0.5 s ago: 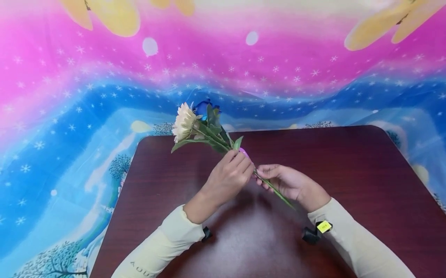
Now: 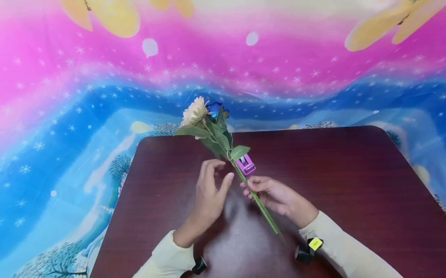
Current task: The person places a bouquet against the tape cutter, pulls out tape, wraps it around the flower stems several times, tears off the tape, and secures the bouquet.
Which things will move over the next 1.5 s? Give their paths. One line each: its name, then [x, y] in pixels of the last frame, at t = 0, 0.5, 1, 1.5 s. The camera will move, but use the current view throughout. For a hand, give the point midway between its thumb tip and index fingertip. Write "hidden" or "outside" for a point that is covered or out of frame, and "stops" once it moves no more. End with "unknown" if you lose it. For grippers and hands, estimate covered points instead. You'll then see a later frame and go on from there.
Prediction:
artificial flower bouquet: [226, 151] [207, 161] [214, 165] [216, 166]
left hand: [234, 169] [219, 171] [220, 172] [220, 177]
right hand: [247, 187] [221, 192] stops

